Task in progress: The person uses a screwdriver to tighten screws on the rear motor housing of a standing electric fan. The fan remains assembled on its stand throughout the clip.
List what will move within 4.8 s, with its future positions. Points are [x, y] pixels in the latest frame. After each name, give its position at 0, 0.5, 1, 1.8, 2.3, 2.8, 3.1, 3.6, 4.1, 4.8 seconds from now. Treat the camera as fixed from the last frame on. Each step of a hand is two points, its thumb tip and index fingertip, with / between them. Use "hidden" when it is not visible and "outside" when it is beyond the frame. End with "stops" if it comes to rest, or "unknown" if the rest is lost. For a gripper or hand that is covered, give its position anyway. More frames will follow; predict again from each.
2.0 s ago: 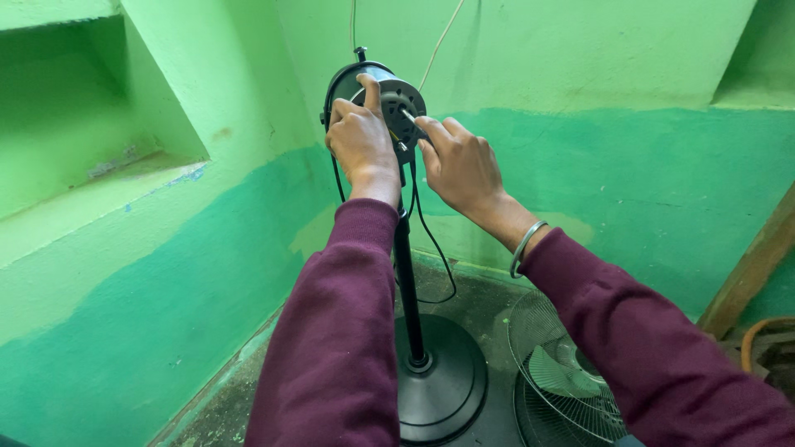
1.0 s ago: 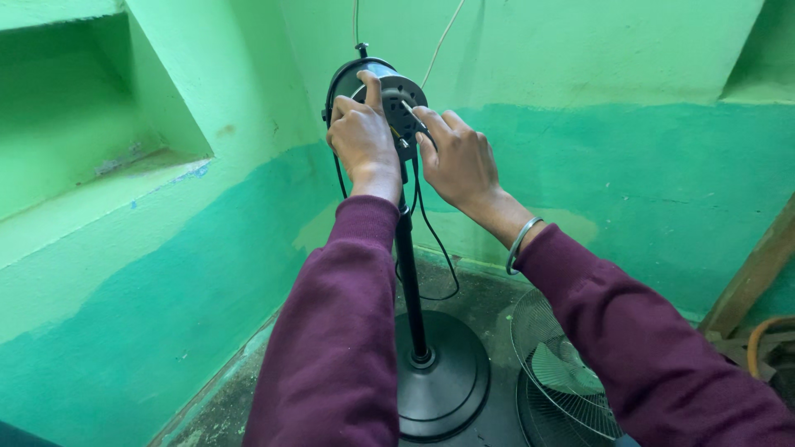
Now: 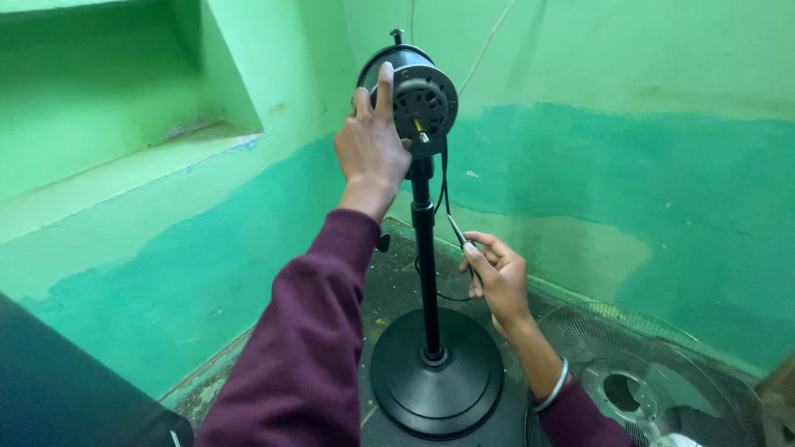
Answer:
black-handled screwdriver: [463, 243] [438, 259] [413, 275] [441, 297] [446, 296] [468, 261] [439, 249] [384, 232] [385, 232] [385, 189]
left hand: [397, 141]/[379, 62] [420, 257]/[425, 244] [407, 268]/[404, 243] [417, 282]/[426, 277] [425, 281]/[432, 274] [471, 267]/[477, 253] [439, 250]/[454, 256] [383, 234]/[398, 231] [383, 241]/[388, 221] [388, 205]/[383, 178]
right hand: [469, 247]/[463, 235] [446, 268]/[438, 251] [421, 289]/[412, 260] [457, 299]/[444, 286] [463, 289]/[450, 299] [480, 265]/[483, 267] [467, 269]/[465, 263] [436, 266]/[448, 265] [390, 65]/[383, 33] [376, 71]/[387, 60]

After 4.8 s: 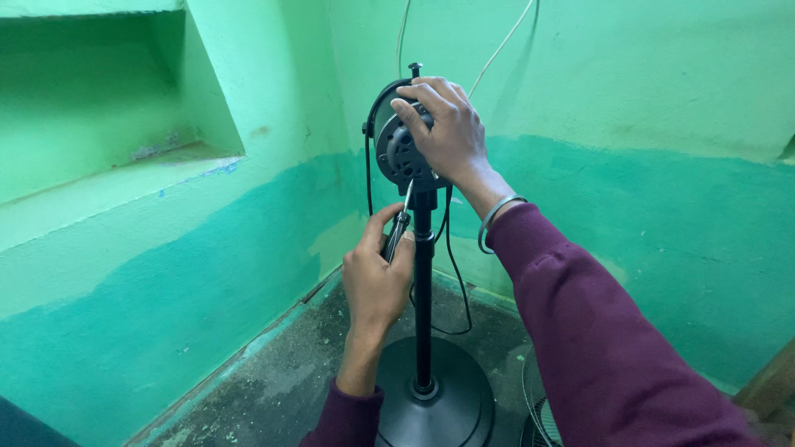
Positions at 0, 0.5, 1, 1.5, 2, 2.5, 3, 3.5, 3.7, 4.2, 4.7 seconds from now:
black-handled screwdriver: [401, 220] [403, 203] [415, 197] [407, 203] stops
left hand: [406, 236]/[398, 208] [408, 221]/[398, 193] [430, 208]/[408, 170] [418, 208]/[399, 177] [423, 204]/[405, 176] [425, 203]/[406, 180] [419, 208]/[400, 181] stops

